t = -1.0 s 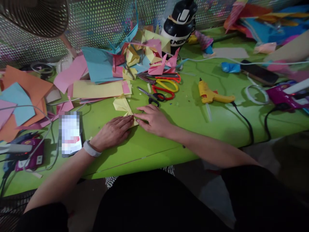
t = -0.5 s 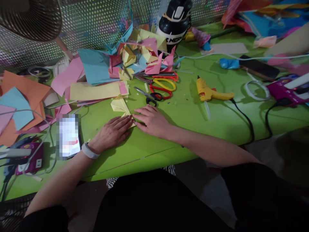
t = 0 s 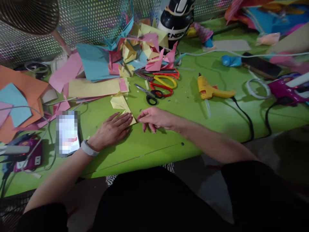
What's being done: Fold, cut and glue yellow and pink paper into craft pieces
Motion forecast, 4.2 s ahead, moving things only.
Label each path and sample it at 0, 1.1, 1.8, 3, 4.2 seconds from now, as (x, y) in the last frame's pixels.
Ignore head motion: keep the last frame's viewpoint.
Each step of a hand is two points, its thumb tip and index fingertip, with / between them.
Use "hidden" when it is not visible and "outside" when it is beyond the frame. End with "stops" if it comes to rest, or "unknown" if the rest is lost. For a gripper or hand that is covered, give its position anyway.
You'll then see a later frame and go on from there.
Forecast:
left hand: (129, 130)/(135, 119) (130, 132)/(135, 119) (131, 133)/(135, 119) (131, 134)/(135, 119) (141, 141)/(135, 124)
right hand: (137, 122)/(137, 123) (137, 122)/(137, 122) (137, 121)/(138, 122) (139, 142)/(132, 120) (138, 143)/(132, 121)

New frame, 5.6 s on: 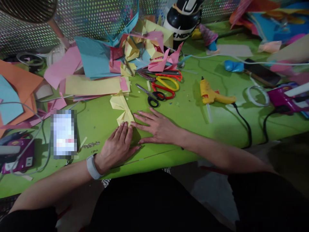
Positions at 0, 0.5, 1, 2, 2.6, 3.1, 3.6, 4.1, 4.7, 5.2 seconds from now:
yellow paper glasses: (123, 110) (124, 110) (123, 111) (123, 111) (124, 113) (126, 112) (130, 110) (129, 113) stops
left hand: (141, 147)/(133, 126) (142, 145)/(135, 124) (142, 145)/(133, 124) (151, 152)/(135, 135) (133, 148)/(122, 131) (132, 130)/(130, 124) (134, 130)/(133, 123) (132, 135)/(133, 135) stops
right hand: (140, 144)/(131, 123) (140, 144)/(131, 123) (139, 143)/(131, 123) (141, 141)/(131, 124) (138, 133)/(130, 123) (139, 126)/(135, 121) (137, 127)/(135, 124) stops

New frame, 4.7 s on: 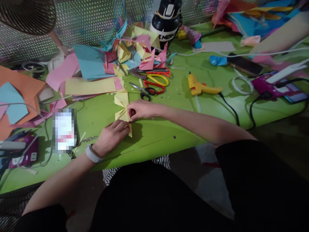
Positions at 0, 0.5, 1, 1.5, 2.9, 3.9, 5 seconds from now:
left hand: (125, 129)/(128, 130) (126, 129)/(128, 130) (127, 129)/(128, 130) (128, 126)/(128, 127) (131, 132)/(133, 124) (133, 134)/(134, 121) (127, 145)/(131, 126)
right hand: (131, 122)/(130, 119) (132, 123)/(131, 118) (133, 122)/(131, 119) (133, 123)/(131, 119) (132, 110)/(129, 109) (134, 108)/(126, 106) (131, 118)/(125, 112)

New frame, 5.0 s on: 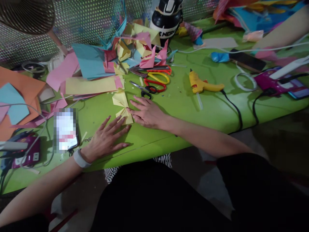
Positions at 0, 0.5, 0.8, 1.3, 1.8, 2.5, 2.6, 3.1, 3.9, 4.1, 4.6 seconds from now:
yellow paper glasses: (124, 108) (122, 108) (124, 107) (123, 108) (122, 107) (121, 93) (122, 93) (123, 100) (126, 93) (117, 102) (123, 125)
left hand: (128, 143)/(132, 124) (137, 147)/(135, 116) (133, 153)/(129, 120) (112, 128)/(108, 107) (117, 96)/(116, 87) (110, 92)/(106, 81) (109, 95)/(107, 87) (116, 110)/(108, 98) (99, 108)/(102, 99) (94, 104)/(96, 97) (105, 107)/(106, 99)
right hand: (131, 116)/(126, 111) (132, 117)/(127, 110) (132, 117)/(126, 110) (129, 111)/(126, 104) (131, 121)/(129, 120) (142, 105)/(137, 113) (142, 104)/(137, 112) (139, 99)/(137, 84) (144, 96)/(141, 82) (136, 118)/(132, 88) (131, 124)/(121, 104)

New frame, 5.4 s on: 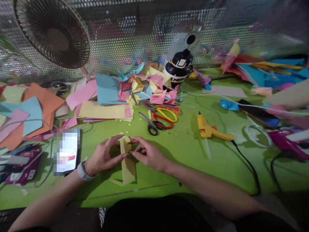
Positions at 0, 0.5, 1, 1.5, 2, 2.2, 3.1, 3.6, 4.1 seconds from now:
yellow paper glasses: (127, 160) (114, 162) (119, 175) (118, 180) (119, 181) (118, 181) (119, 183) (119, 182) (117, 179)
left hand: (124, 153)/(124, 138) (118, 152)/(125, 142) (129, 170)/(138, 162) (128, 178)/(139, 174) (131, 179)/(140, 171) (129, 182)/(139, 172) (128, 185)/(139, 173) (128, 185)/(139, 173) (125, 177)/(130, 162)
right hand: (130, 154)/(127, 139) (135, 154)/(132, 153) (124, 144)/(122, 126) (118, 144)/(114, 128) (124, 153)/(118, 132) (117, 145)/(111, 126) (119, 132)/(119, 118) (122, 149)/(115, 132) (129, 169)/(132, 168)

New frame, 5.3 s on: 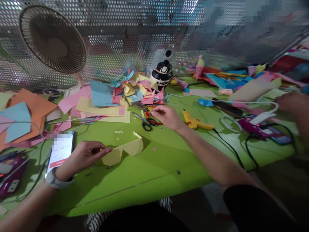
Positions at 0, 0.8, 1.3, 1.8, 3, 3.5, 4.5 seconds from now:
yellow hot glue gun: (193, 122) (193, 122) (193, 122) (193, 122) (194, 121) (199, 114) (139, 151)
metal tweezers: hidden hidden hidden (129, 84) (154, 140) (154, 140) hidden
left hand: (110, 151)/(107, 155) (113, 153)/(107, 160) (113, 153)/(109, 158) (113, 152)/(107, 159) (111, 160)/(108, 157) (111, 163)/(107, 162) (109, 162)/(111, 154)

